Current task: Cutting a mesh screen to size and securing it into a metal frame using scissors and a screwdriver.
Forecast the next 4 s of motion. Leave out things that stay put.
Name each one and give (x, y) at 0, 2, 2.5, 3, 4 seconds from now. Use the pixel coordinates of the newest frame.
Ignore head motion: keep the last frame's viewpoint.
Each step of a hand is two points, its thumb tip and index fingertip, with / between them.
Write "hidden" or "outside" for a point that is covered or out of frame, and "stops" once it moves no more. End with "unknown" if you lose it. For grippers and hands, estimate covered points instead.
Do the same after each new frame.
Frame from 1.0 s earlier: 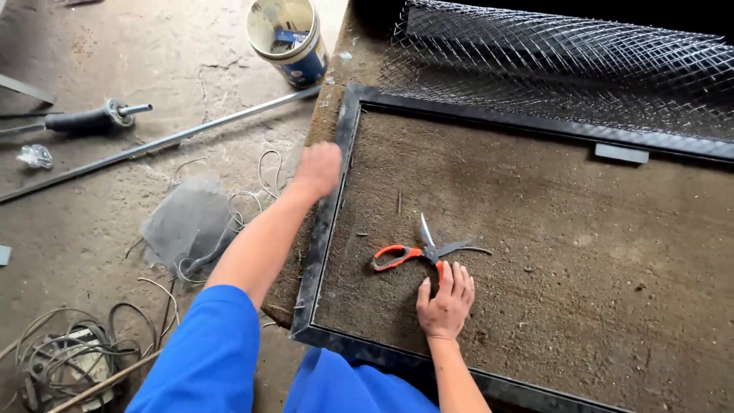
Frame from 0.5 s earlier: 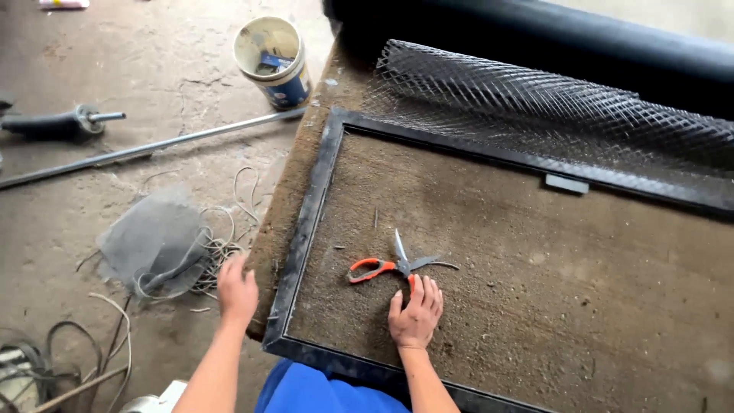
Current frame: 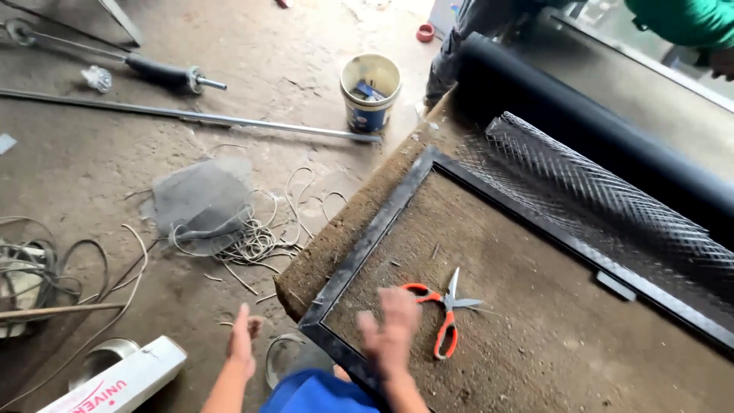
orange-handled scissors: (445, 305) (425, 322) (440, 309) (405, 259) (411, 236)
right hand: (364, 322)/(374, 305) (426, 350)/(437, 324) (432, 331)/(429, 321) (400, 263)/(393, 263) (397, 235)/(396, 235)

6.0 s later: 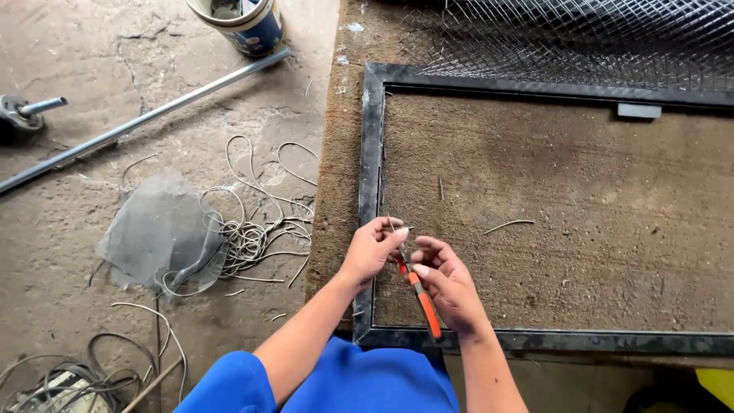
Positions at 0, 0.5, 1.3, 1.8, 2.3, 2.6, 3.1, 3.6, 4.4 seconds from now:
orange-handled scissors: (409, 273) (409, 275) (416, 215) (411, 178) (407, 178) (409, 180) (401, 226) (405, 215) (394, 205)
left hand: (407, 231)/(402, 224) (399, 224)/(399, 231) (386, 210)/(387, 228) (363, 194)/(357, 189) (368, 194)/(359, 184) stops
right hand: (416, 269)/(418, 243) (415, 292)/(412, 270) (411, 203)/(413, 199) (395, 170)/(402, 166) (394, 167)/(400, 169) (399, 168)/(403, 172) (401, 207)/(394, 216) (393, 204)/(396, 212) (387, 199)/(391, 206)

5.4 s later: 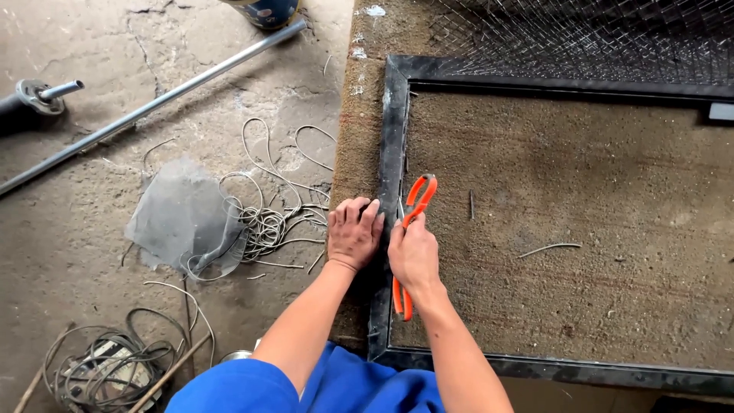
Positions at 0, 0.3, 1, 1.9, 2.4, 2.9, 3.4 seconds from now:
orange-handled scissors: (407, 229) (410, 227) (412, 229) (406, 227) (409, 227) (465, 175) (426, 261)
left hand: (382, 216)/(376, 202) (382, 216)/(377, 201) (383, 216)/(377, 202) (382, 217)/(376, 201) (382, 216)/(376, 202) (378, 217)/(372, 200) (403, 207)/(392, 187)
right hand: (398, 225)/(408, 223) (402, 223)/(412, 221) (401, 227)/(413, 222) (395, 223)/(406, 225) (397, 223)/(407, 226) (449, 162)/(462, 172) (417, 250)/(419, 260)

